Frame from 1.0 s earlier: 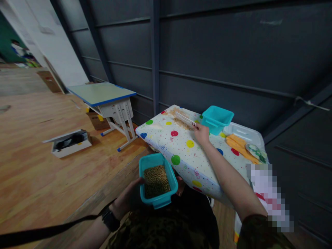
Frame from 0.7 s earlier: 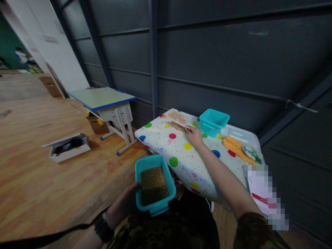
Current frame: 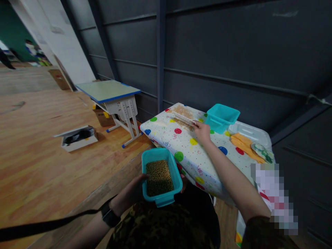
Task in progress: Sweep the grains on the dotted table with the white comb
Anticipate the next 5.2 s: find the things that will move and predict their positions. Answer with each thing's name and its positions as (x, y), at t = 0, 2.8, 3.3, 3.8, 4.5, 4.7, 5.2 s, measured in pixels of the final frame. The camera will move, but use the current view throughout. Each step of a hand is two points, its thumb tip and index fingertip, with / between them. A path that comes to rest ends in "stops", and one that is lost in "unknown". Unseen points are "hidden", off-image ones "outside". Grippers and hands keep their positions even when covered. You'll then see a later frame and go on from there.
teal plastic container with beans: hidden hidden hidden (165, 177) (163, 171) (165, 171) (166, 169)
white slotted plastic comb: (184, 120) (185, 130) (184, 131) (215, 144) (191, 144) (193, 142) (181, 140)
right hand: (192, 125)/(189, 122) (195, 136)/(190, 132) (197, 136)/(191, 133) (223, 157)/(221, 154) (201, 157)/(196, 152) (201, 157)/(197, 152) (189, 153)/(185, 148)

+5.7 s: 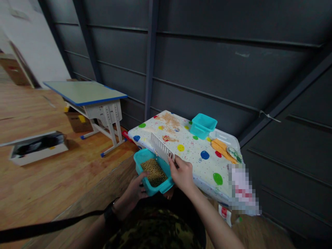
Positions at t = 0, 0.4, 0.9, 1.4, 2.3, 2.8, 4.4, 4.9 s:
white slotted plastic comb: (162, 149) (169, 136) (165, 138) (165, 138) (166, 148) (165, 152) (186, 140) (179, 144)
right hand: (171, 158)/(167, 158) (177, 143)/(173, 140) (175, 145)/(171, 141) (174, 145)/(170, 142) (179, 156)/(174, 153) (177, 165)/(173, 159) (195, 151)/(192, 149) (187, 154)/(184, 150)

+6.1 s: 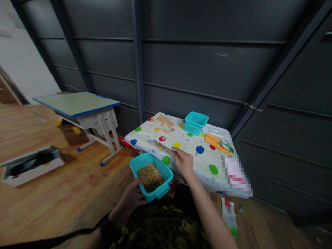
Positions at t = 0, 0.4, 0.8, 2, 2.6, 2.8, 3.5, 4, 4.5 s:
white slotted plastic comb: (164, 147) (165, 147) (166, 145) (169, 137) (166, 136) (164, 137) (163, 141) (160, 149) (173, 142)
right hand: (174, 152)/(169, 149) (175, 153)/(170, 150) (176, 152)/(172, 149) (177, 141)/(175, 141) (175, 142)/(173, 143) (173, 143)/(171, 144) (172, 147)/(171, 152) (170, 155)/(171, 161) (182, 145)/(182, 147)

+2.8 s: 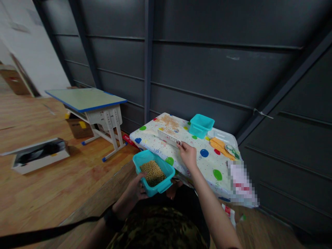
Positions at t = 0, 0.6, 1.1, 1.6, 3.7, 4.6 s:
white slotted plastic comb: (169, 138) (168, 142) (164, 149) (178, 144) (184, 126) (175, 122)
right hand: (178, 145)/(176, 146) (177, 148)/(175, 154) (175, 157)/(175, 163) (187, 148)/(186, 149) (191, 129)/(190, 129) (182, 126)/(182, 129)

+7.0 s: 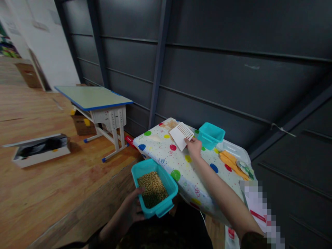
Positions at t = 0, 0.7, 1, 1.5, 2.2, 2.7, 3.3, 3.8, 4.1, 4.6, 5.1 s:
white slotted plastic comb: hidden (174, 131) (173, 130) (175, 132) (178, 140) (179, 143) (179, 146) (178, 152) (181, 156) (191, 167) (188, 166)

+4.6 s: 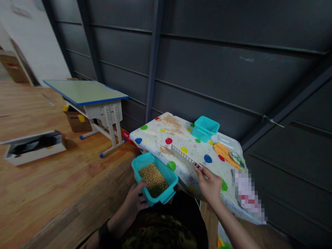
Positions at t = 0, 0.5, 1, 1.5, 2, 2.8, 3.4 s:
white slotted plastic comb: (186, 158) (183, 157) (178, 161) (176, 168) (170, 156) (180, 144) (179, 130)
right hand: (197, 166)/(194, 165) (195, 166)/(191, 164) (193, 172)/(188, 169) (190, 175)/(184, 171) (182, 166)/(177, 163) (190, 152)/(188, 155) (185, 133)/(186, 137)

